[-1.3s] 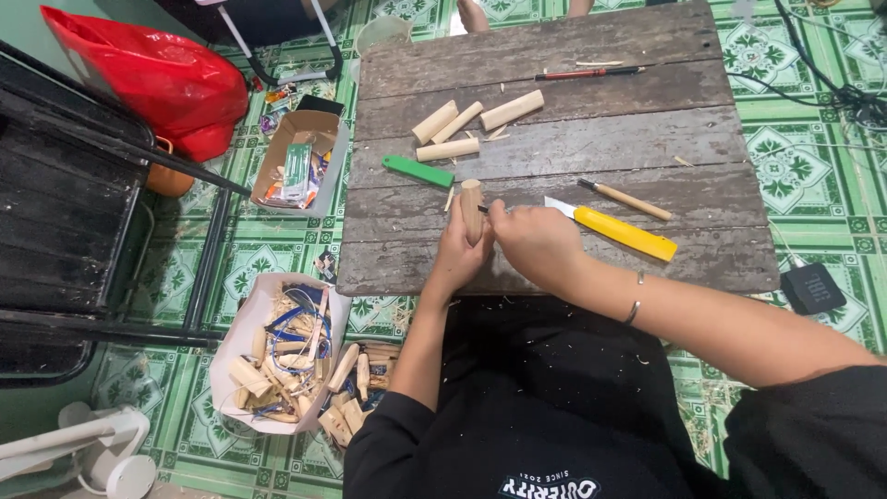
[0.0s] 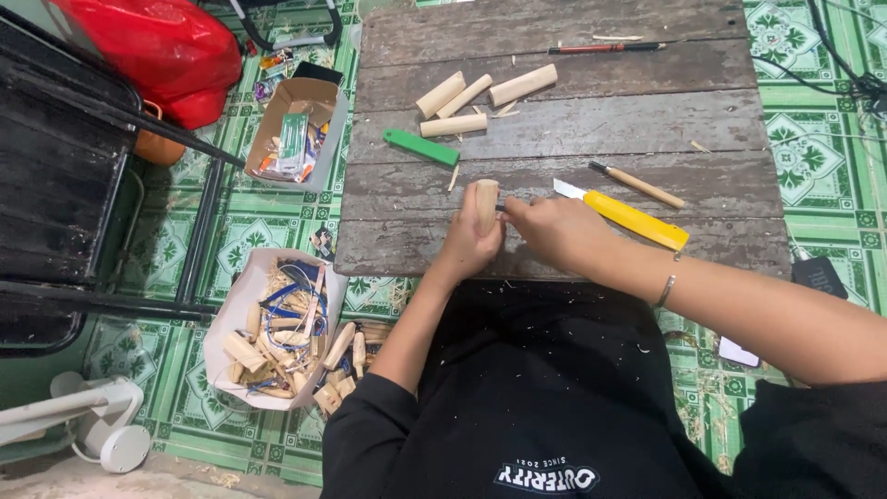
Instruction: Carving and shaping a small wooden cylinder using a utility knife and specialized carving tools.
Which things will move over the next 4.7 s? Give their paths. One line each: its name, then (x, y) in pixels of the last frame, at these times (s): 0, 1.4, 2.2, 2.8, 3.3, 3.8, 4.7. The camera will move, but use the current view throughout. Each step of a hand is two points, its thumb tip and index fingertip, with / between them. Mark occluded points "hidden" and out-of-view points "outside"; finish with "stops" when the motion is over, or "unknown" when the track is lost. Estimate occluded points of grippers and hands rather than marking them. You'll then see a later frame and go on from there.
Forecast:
wooden cylinder workpiece: (485, 205) (502, 208) (503, 205) (506, 203) (505, 195) (505, 191) (503, 187)
wood-handled carving chisel: (504, 212) (523, 229) (523, 225) (524, 217) (523, 209) stops
left hand: (505, 221)/(494, 189) (512, 227)/(499, 188) (513, 219)/(501, 189) (518, 215)/(510, 184) (516, 205)/(512, 173) (513, 202)/(512, 168) (510, 198)/(511, 163)
right hand: (528, 225)/(515, 210) (526, 236)/(520, 246) (523, 234)/(527, 223) (528, 225)/(521, 219) (533, 218)/(515, 216) (533, 215)/(516, 213) (533, 205)/(516, 210)

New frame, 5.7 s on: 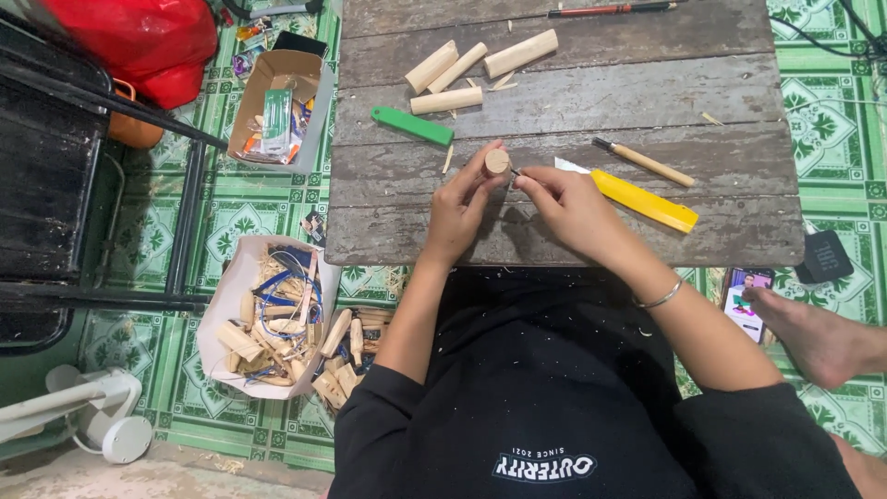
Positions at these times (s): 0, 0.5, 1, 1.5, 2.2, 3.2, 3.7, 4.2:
wooden cylinder workpiece: (496, 164) (498, 165) (505, 165) (489, 179) (483, 184) (494, 188) (494, 180) (487, 171)
wood-handled carving chisel: (517, 175) (518, 177) (522, 178) (509, 201) (524, 207) (515, 204) (513, 195) (506, 188)
left hand: (498, 178)/(495, 139) (501, 178)/(496, 140) (504, 179)/(502, 143) (491, 188)/(478, 150) (488, 193)/(474, 157) (507, 204)/(497, 167) (499, 196)/(494, 160) (494, 188)/(487, 155)
right hand: (523, 185)/(514, 178) (517, 186)/(516, 175) (521, 188)/(514, 180) (510, 213)/(502, 206) (521, 219)/(515, 206) (520, 216)/(513, 213) (519, 206)/(512, 198) (510, 199)/(509, 212)

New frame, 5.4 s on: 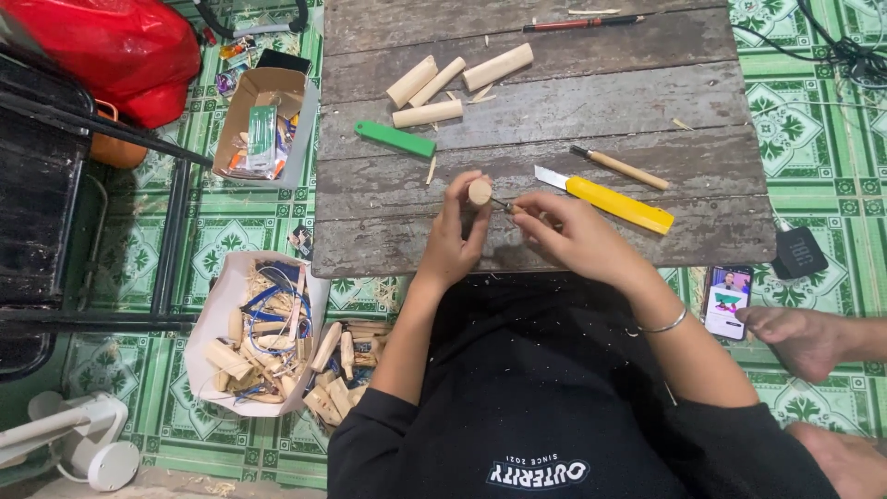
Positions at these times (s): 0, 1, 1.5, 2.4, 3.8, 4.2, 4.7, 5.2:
wooden cylinder workpiece: (477, 195) (507, 265) (505, 204) (476, 218) stops
wood-handled carving chisel: (529, 213) (537, 277) (561, 223) (499, 173) (519, 195) stops
wood-handled carving chisel: (619, 168) (619, 168) (619, 168) (607, 155) (587, 89) (593, 74) (528, 130) (612, 42)
left hand: (492, 210)/(479, 172) (512, 275)/(506, 250) (523, 228)/(503, 182) (523, 164)/(531, 180) (538, 187)/(513, 216) (542, 184)/(521, 213) (539, 195)/(521, 211) (540, 175)/(515, 216)
right hand: (520, 223)/(511, 216) (554, 291)/(542, 276) (568, 244)/(554, 218) (609, 167)/(620, 158) (512, 104)/(572, 156) (505, 96)/(553, 141) (487, 146)/(533, 175) (547, 51)/(588, 110)

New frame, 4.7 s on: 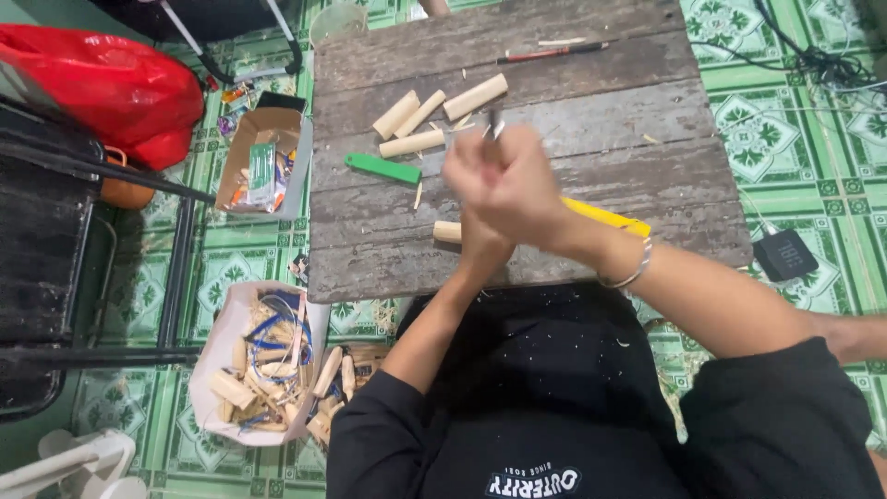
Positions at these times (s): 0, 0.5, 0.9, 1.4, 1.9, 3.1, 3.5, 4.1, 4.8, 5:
wooden cylinder workpiece: (459, 231) (459, 231) (459, 231) (454, 233) (530, 257) (456, 228) (455, 228) (456, 231) (458, 225) (459, 224)
wood-handled carving chisel: (494, 207) (492, 207) (495, 204) (499, 212) (550, 194) (525, 223) (525, 223) (506, 236) (490, 218) (487, 217)
wood-handled carving chisel: (492, 146) (560, 65) (536, 149) (520, 171) stops
left hand: (519, 208)/(503, 223) (515, 188)/(495, 227) (521, 189)/(497, 226) (536, 238)/(514, 205) (523, 245)/(502, 198) (481, 229)/(479, 202) (479, 231)/(476, 203) (483, 241)/(478, 217) (485, 228)/(465, 200) (485, 228)/(464, 198)
right hand: (457, 163)/(499, 186) (507, 74)/(548, 125) (542, 155)/(538, 133) (489, 219)/(477, 208) (550, 182)/(540, 197) outside (661, 479)/(651, 480) (517, 248)/(512, 226) (503, 230)/(503, 219) (494, 227)/(495, 220)

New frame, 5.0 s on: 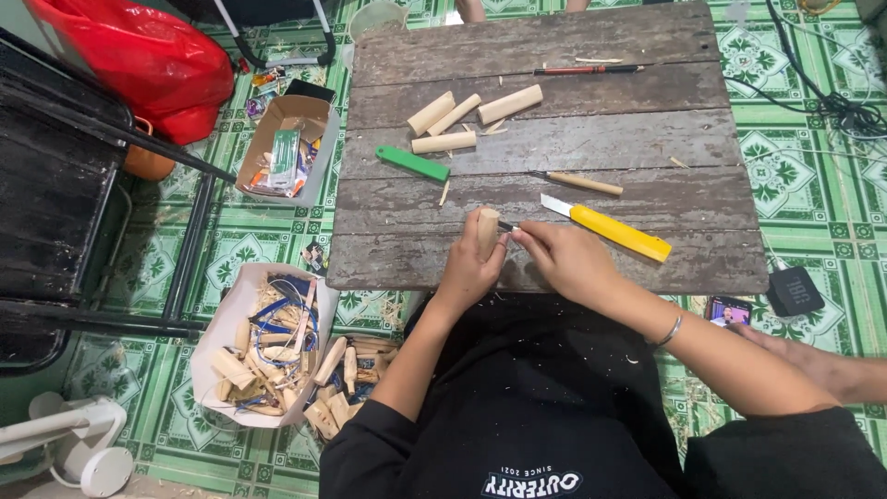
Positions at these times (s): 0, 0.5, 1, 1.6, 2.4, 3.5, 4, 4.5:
wood-handled carving chisel: (514, 229) (516, 230) (500, 211) (503, 219) (513, 246) hidden hidden (652, 183)
left hand: (510, 240)/(492, 208) (508, 236)/(491, 210) (506, 231)/(489, 202) (495, 232)/(475, 199) (507, 244)/(496, 219) (497, 239)/(497, 207) (498, 240)/(492, 202) (485, 240)/(472, 204)
right hand: (521, 239)/(521, 233) (524, 241)/(520, 234) (524, 213)/(518, 205) (502, 228)/(504, 229) (511, 257)/(498, 250) unknown

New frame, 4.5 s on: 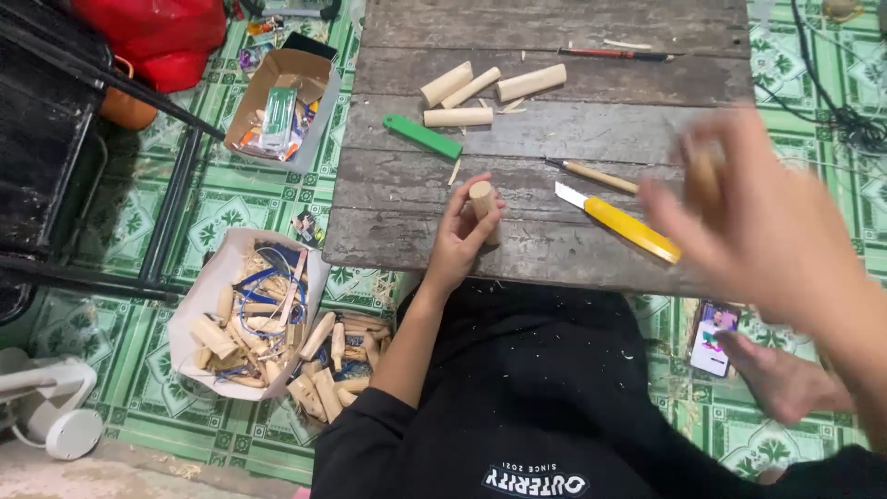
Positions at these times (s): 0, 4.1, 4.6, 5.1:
wooden cylinder workpiece: (485, 211) (536, 184) stops
wood-handled carving chisel: (703, 180) hidden hidden (648, 125)
clear pen-like tool with red tip: hidden hidden (197, 324) (276, 283)
left hand: (500, 220)/(490, 179) (257, 345)/(248, 347) (146, 336)/(131, 346) (219, 276)/(214, 270)

